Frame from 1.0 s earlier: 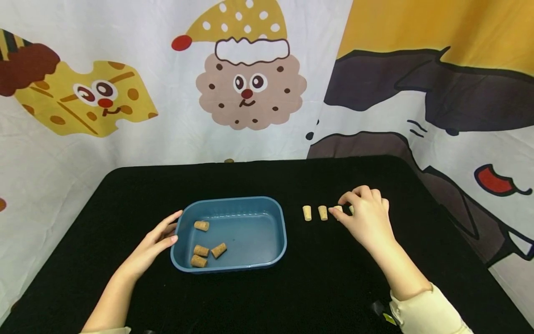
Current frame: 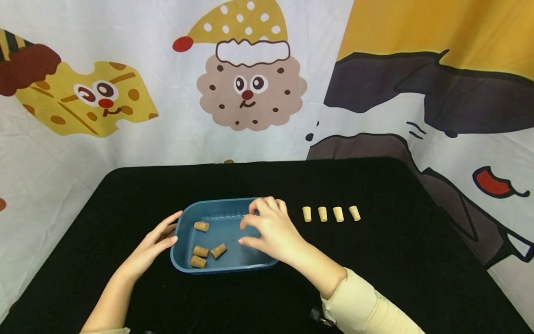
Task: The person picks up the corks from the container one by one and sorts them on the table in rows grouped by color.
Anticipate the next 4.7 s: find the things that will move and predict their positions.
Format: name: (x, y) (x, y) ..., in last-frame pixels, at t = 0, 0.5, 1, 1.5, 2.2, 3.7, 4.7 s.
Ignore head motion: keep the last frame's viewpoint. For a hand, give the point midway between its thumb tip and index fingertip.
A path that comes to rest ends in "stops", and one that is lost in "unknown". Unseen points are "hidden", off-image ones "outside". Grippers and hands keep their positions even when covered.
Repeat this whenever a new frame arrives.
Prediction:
brown cork: (219, 250) (219, 250) (219, 250) (218, 251) (222, 241) (290, 220) (311, 225)
right hand: (242, 238) (222, 249) (221, 251) (222, 252) (227, 242) (295, 228) (317, 234)

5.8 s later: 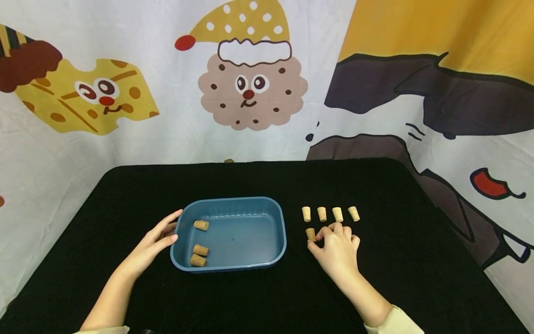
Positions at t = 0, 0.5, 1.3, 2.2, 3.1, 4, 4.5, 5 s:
brown cork: (198, 261) (198, 261) (198, 261) (198, 261) (198, 261) (200, 261) (204, 255) (218, 243)
right hand: (315, 245) (315, 241) (274, 224) (210, 251) (198, 262) (199, 263) (203, 257) (219, 244)

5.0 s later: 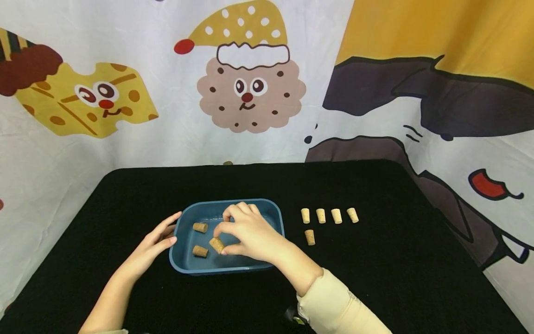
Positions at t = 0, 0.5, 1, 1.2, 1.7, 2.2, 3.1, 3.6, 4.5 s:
brown cork: (217, 245) (246, 240) (281, 238) (294, 235) (312, 230) (323, 230) (326, 237) stops
right hand: (218, 246) (248, 241) (284, 240) (297, 236) (316, 233) (327, 233) (329, 238) (329, 235) (267, 232)

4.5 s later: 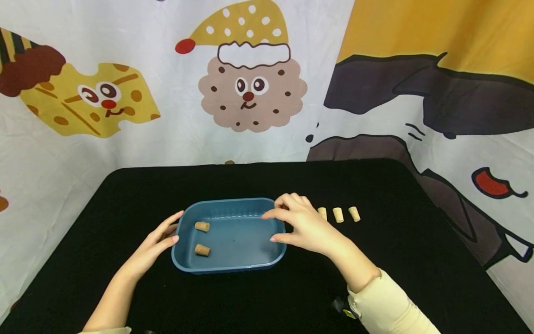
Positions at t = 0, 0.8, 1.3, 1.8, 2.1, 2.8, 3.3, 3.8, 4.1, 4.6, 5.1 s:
brown cork: (202, 250) (202, 250) (202, 250) (202, 250) (203, 251) (208, 246) (224, 240) (256, 236) (276, 235) (308, 236) (334, 235)
right hand: (268, 231) (207, 246) (201, 248) (202, 250) (202, 252) (207, 247) (226, 240) (257, 238) (278, 237) (311, 239) (338, 238)

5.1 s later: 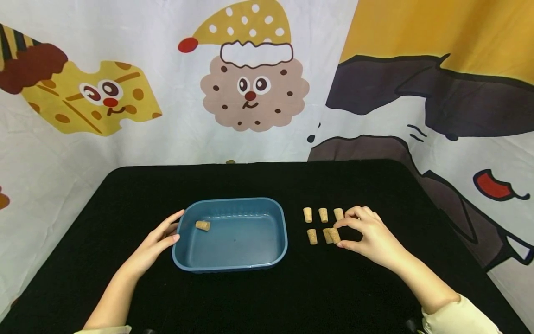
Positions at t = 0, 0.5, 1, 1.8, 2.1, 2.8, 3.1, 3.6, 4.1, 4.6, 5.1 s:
right hand: (339, 239) (350, 236) (350, 237) (345, 231) (323, 226) (252, 225) (229, 225) (211, 222) (205, 221) (201, 224) (200, 227)

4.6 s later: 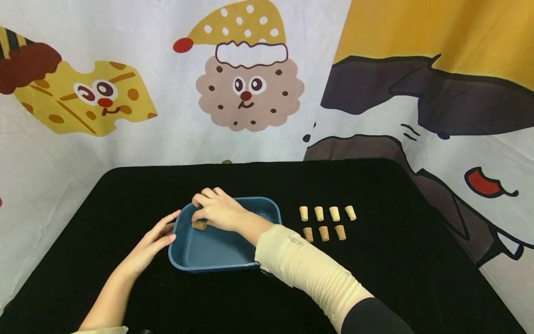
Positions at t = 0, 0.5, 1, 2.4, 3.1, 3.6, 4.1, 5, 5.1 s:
brown cork: (199, 225) (198, 225) (197, 226) (199, 231) (200, 213) (227, 211) (275, 210) (347, 218) (350, 219)
right hand: (198, 224) (197, 227) (194, 229) (200, 232) (205, 215) (232, 215) (280, 217) (352, 226) (354, 227)

